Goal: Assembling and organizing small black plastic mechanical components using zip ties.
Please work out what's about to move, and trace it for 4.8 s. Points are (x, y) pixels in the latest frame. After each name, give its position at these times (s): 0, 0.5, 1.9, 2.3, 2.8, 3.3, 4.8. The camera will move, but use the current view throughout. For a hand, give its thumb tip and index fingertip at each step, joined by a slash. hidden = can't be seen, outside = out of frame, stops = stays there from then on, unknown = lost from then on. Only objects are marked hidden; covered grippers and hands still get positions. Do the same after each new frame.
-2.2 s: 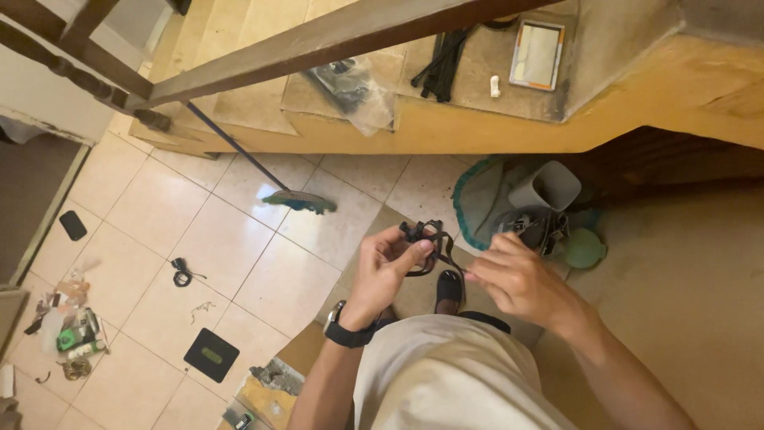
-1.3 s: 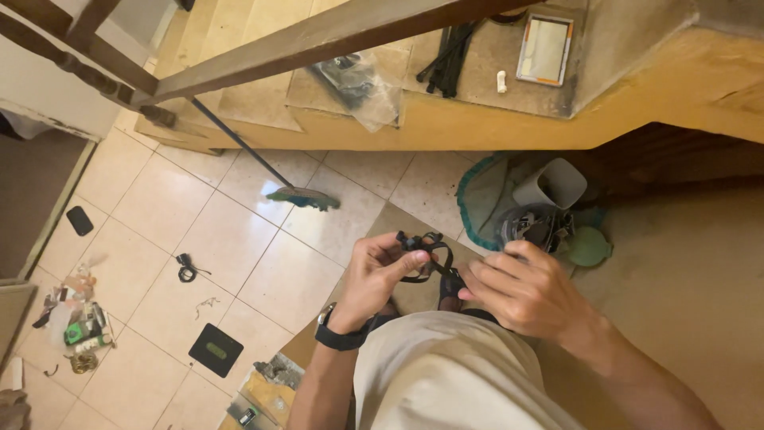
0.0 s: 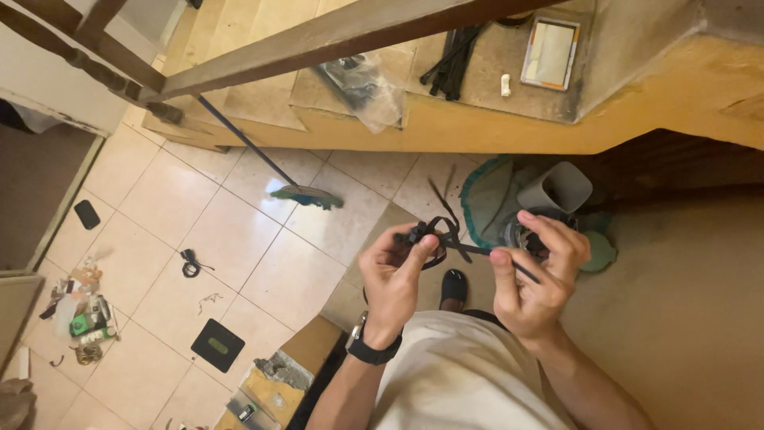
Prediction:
tangled bunch of black zip ties: (437, 239) (429, 241) (382, 240) (372, 245) (407, 199) (408, 212) (399, 200)
left hand: (430, 240)/(428, 230) (434, 244)/(428, 232) (377, 245)/(382, 228) (374, 255)/(378, 231) (405, 202)/(404, 186) (403, 221)/(404, 214) (389, 192)/(387, 188)
right hand: (493, 250)/(497, 251) (463, 250)/(459, 241) (433, 244)/(431, 208) (345, 279)/(364, 195) (401, 226)/(409, 168) (445, 207)/(439, 198) (410, 217)/(405, 213)

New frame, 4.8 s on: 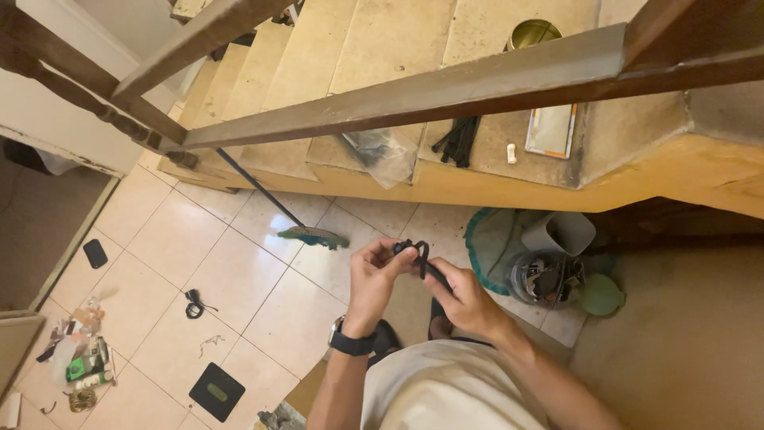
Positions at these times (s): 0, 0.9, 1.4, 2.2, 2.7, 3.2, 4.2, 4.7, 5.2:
tangled bunch of black zip ties: (420, 258) (394, 233) (387, 250) (400, 242) (405, 242) (400, 243) (395, 228) (364, 257) (360, 263)
left hand: (411, 251)/(408, 247) (397, 228)/(407, 230) (383, 256)/(395, 275) (405, 242)/(412, 241) (416, 248)/(423, 244) (412, 248)/(419, 249) (419, 241)/(423, 237) (384, 261)/(388, 261) (378, 267)/(382, 263)
right hand: (430, 275)/(424, 269) (422, 264)/(423, 283) (421, 290)/(432, 312) (435, 267)/(439, 286) (437, 258)/(436, 276) (434, 263)/(432, 284) (436, 249)/(441, 268) (418, 225)/(416, 218) (525, 86)/(535, 80)

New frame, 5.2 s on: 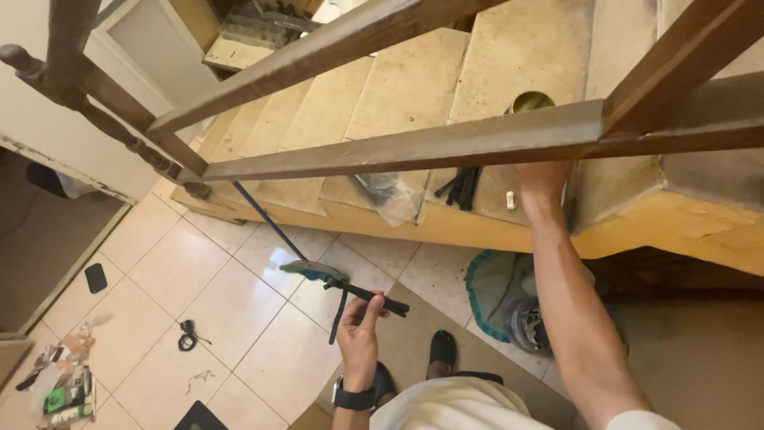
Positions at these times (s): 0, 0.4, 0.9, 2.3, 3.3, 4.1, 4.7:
tangled bunch of black zip ties: (361, 294) (357, 287) (355, 319) (454, 334) (592, 372) (560, 359) (406, 363)
open tin can: (531, 105) (521, 202) (447, 281) (525, 376) (637, 379) (638, 361) (464, 376)
left hand: (378, 299)/(382, 295) (376, 295)/(380, 290) (399, 316)/(397, 311) (476, 361)/(481, 359) (609, 387)/(604, 387) (581, 372)/(580, 370) (431, 369)/(431, 362)
right hand: (525, 143)/(534, 138) (514, 230)/(529, 228) (457, 321)/(458, 309) (503, 408)/(530, 388) (631, 347)/(617, 347) (624, 351)/(630, 341) (448, 398)/(463, 343)

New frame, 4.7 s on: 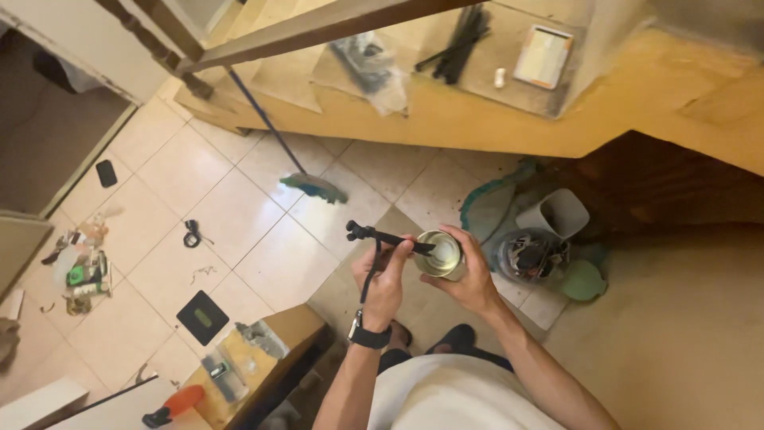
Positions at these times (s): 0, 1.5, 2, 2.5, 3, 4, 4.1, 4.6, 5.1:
tangled bunch of black zip ties: (384, 238) (237, 133) (208, 158) (195, 190) (231, 142) hidden hidden hidden (351, 51)
open tin can: (439, 254) (243, 98) (215, 130) (188, 164) (223, 116) (383, 49) (381, 54) (392, 47) (392, 47)
clear plastic bag of black parts: (371, 69) (371, 69) (357, 68) (311, 113) (327, 164) (394, 144) (390, 140) (399, 108) (381, 109)
left hand: (408, 245)/(409, 241) (312, 158)/(279, 129) (280, 183)/(249, 160) (266, 200)/(232, 184) (292, 156)/(264, 137) (399, 94)/(392, 69) (389, 92)/(390, 80) (373, 95)/(363, 70) (386, 166)/(360, 104)
right hand: (423, 279)/(444, 228) (343, 146)/(313, 105) (356, 94)/(389, 52) (348, 111)/(356, 103) (350, 157)/(341, 142) (419, 165)/(420, 142) (416, 160)/(417, 137) (416, 136)/(416, 109) (396, 115)/(383, 99)

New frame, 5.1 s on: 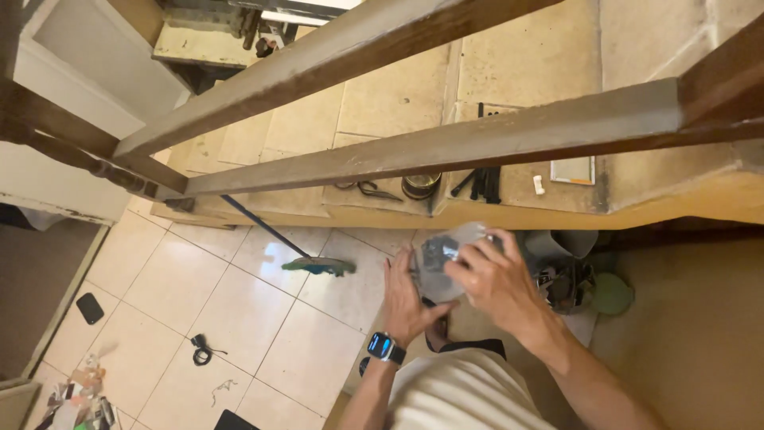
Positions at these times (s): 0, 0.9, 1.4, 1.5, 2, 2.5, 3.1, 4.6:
clear plastic bag of black parts: (444, 262) (449, 284) (432, 302) (436, 290) (433, 292) (433, 288) (432, 290) (402, 320)
left hand: (455, 305)/(410, 248) (402, 290)/(430, 279) (400, 270)/(438, 269) (398, 271)/(431, 266) (400, 259)/(434, 260) (402, 260)/(434, 262) (392, 267)/(424, 264) (372, 281)/(394, 281)
right hand: (471, 274)/(454, 263) (473, 314)/(463, 301) (452, 338)/(443, 312) (490, 235)/(494, 226) (497, 144)/(506, 134) (508, 154)/(508, 140) (531, 158)/(528, 162) (508, 223)/(509, 220)

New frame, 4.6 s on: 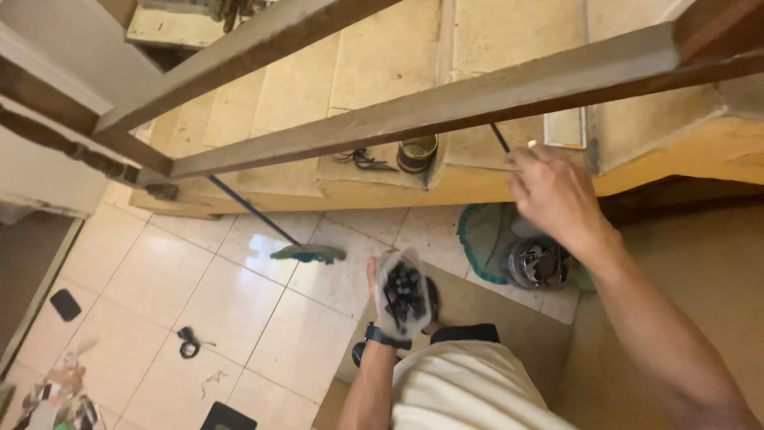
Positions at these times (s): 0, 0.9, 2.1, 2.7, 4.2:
clear plastic bag of black parts: (402, 294) (419, 294) (422, 308) (413, 319) (391, 265)
single black zip tie: (500, 139) (521, 294) hidden hidden hidden
left hand: (370, 259)/(393, 258) (365, 261)/(381, 260) (358, 274)/(384, 266) (355, 265)/(373, 271) (339, 264)/(356, 263)
right hand: (506, 187)/(506, 186) (579, 287)/(578, 271) (436, 329)/(429, 317) (434, 336)/(426, 325) (423, 293)/(422, 282)

